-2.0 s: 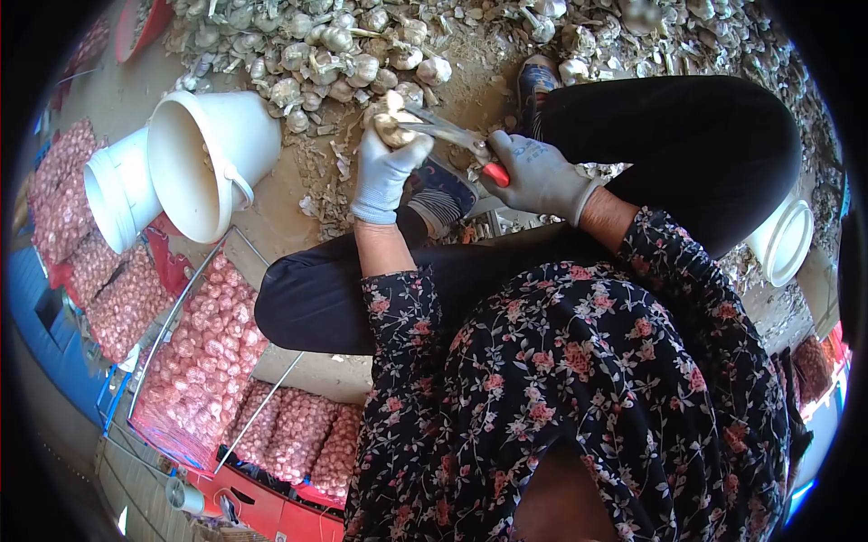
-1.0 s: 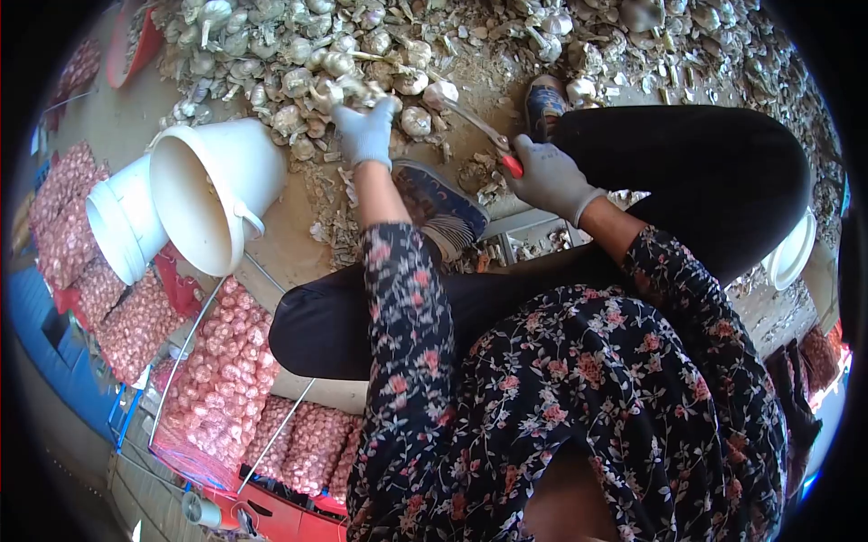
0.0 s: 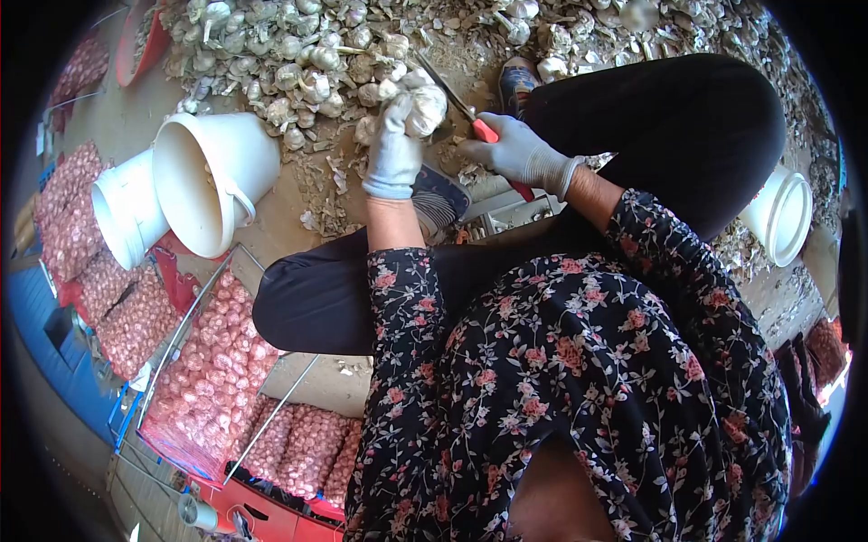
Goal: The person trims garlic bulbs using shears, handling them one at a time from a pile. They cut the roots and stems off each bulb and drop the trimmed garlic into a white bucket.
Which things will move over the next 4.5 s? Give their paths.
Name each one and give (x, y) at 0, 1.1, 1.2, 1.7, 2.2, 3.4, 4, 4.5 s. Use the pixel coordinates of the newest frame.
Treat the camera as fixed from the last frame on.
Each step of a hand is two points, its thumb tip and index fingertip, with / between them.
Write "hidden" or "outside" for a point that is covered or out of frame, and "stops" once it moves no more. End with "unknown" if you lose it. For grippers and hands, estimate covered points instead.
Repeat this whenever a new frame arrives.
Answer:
red-handled shears: (473, 121) (478, 92) (473, 93) (480, 86) (467, 124) (464, 129) (459, 136) (482, 125)
garlic bulb: (423, 110) (443, 130) (442, 130) (441, 118) (377, 112) (373, 112) (386, 109) hidden
left hand: (400, 95)/(419, 79) (463, 140)/(406, 89) (458, 141)/(427, 98) (427, 103)/(420, 91) (413, 122)/(359, 92) (411, 111)/(352, 99) (404, 108)/(347, 99) (340, 132)/(319, 122)
right hand: (466, 148)/(474, 143) (456, 113)/(454, 129) (455, 110)/(456, 129) (452, 100)/(456, 120) (479, 143)/(490, 114) (465, 152)/(484, 135) (469, 154)/(486, 145) (481, 148)/(501, 142)

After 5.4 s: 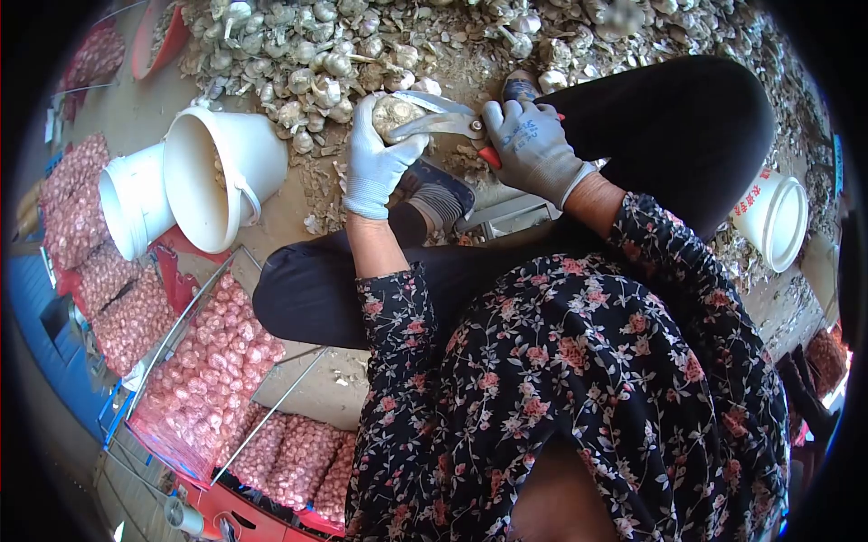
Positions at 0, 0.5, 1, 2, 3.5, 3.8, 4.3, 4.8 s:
red-handled shears: (475, 129) (470, 121) (487, 126) (482, 151) (479, 132) (485, 126) (491, 130) (493, 140)
garlic bulb: hidden hidden hidden hidden (410, 108) (406, 109) (431, 108) (427, 117)
left hand: (425, 135)/(388, 95) (422, 132)/(388, 98) (384, 122)/(380, 100) (298, 79)/(265, 71) (431, 117)/(410, 91) (432, 119)/(412, 99) (458, 125)/(431, 108) (451, 131)/(431, 114)
right hand: (489, 147)/(497, 119) (482, 146)/(496, 129) (483, 148)/(497, 139) (476, 176)/(488, 182) (486, 154)/(499, 144) (492, 147)/(507, 127) (501, 151)/(513, 124) (503, 159)/(516, 143)

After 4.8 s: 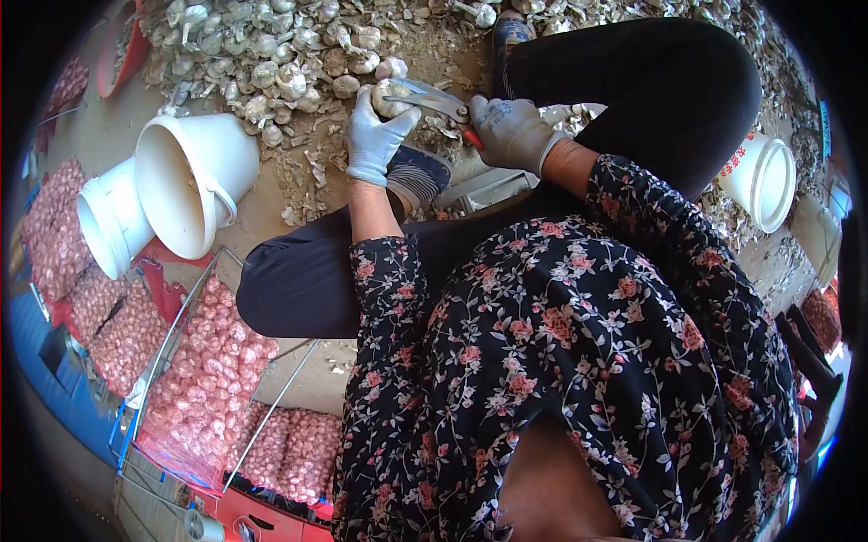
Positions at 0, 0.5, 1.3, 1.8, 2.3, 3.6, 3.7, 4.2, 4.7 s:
red-handled shears: (461, 114) (452, 111) (462, 117) (461, 126) (448, 106) (438, 119) (437, 120) (440, 117) (444, 125)
garlic bulb: (391, 98) (389, 104) (171, 175) hidden hidden hidden hidden hidden hidden
garlic bulb: hidden hidden hidden hidden (354, 71) (342, 99) (339, 105) (359, 99) (361, 98)
left hand: (416, 110)/(394, 94) (413, 115)/(392, 93) (272, 90)/(269, 110) (298, 70)/(300, 80) (369, 74)/(349, 63) (311, 103)/(335, 80) (306, 108)/(327, 84) (370, 114)/(346, 77) (387, 114)/(349, 76)
right hand: (473, 133)/(486, 116) (463, 129)/(476, 108) (451, 149)/(463, 143) (457, 154)/(475, 144) (452, 131)/(463, 111) (451, 146)/(465, 116) (448, 145)/(463, 115) (454, 141)/(462, 111) (455, 151)/(469, 125)

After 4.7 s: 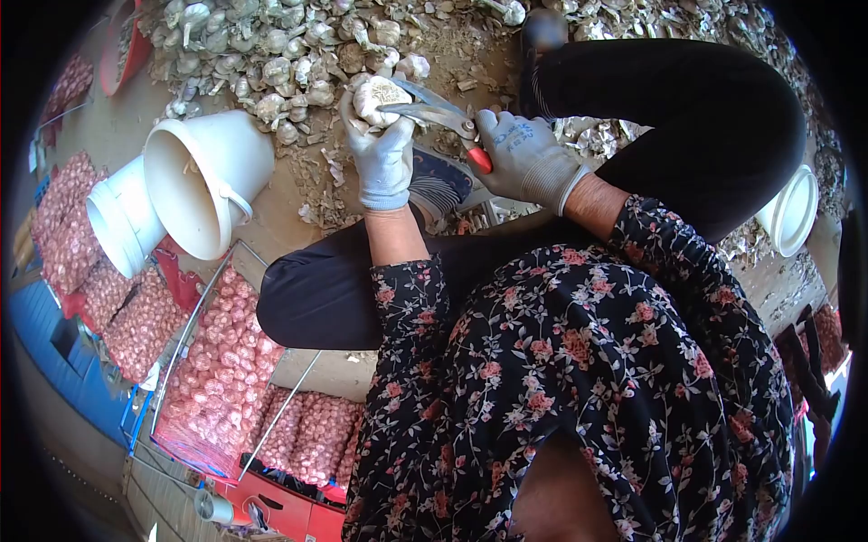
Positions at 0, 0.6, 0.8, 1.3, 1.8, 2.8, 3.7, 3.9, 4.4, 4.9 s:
red-handled shears: (467, 129) (471, 122) (463, 122) (482, 120) (493, 133) (452, 129) (461, 124) (459, 124) (464, 134) (467, 132)
garlic bulb: (381, 102) (378, 105) (390, 110) (207, 177) hidden hidden hidden hidden hidden hidden
garlic bulb: hidden hidden hidden hidden hidden (369, 103) (371, 110) (377, 105) (386, 98) (392, 114)
left hand: (408, 120)/(368, 78) (397, 118)/(363, 85) (401, 124)/(379, 90) (200, 181)/(200, 153) (302, 85)/(321, 84) (400, 106)/(374, 87) (352, 97)/(372, 77) (359, 97)/(381, 79) (412, 114)/(374, 77) (422, 134)/(384, 94)
right hand: (478, 156)/(493, 130) (479, 145)/(494, 130) (472, 144)/(488, 124) (481, 141)/(498, 134) (490, 155)/(510, 146) (460, 155)/(475, 128) (469, 150)/(485, 120) (466, 153)/(480, 123) (469, 167)/(487, 142) (483, 154)/(483, 120)

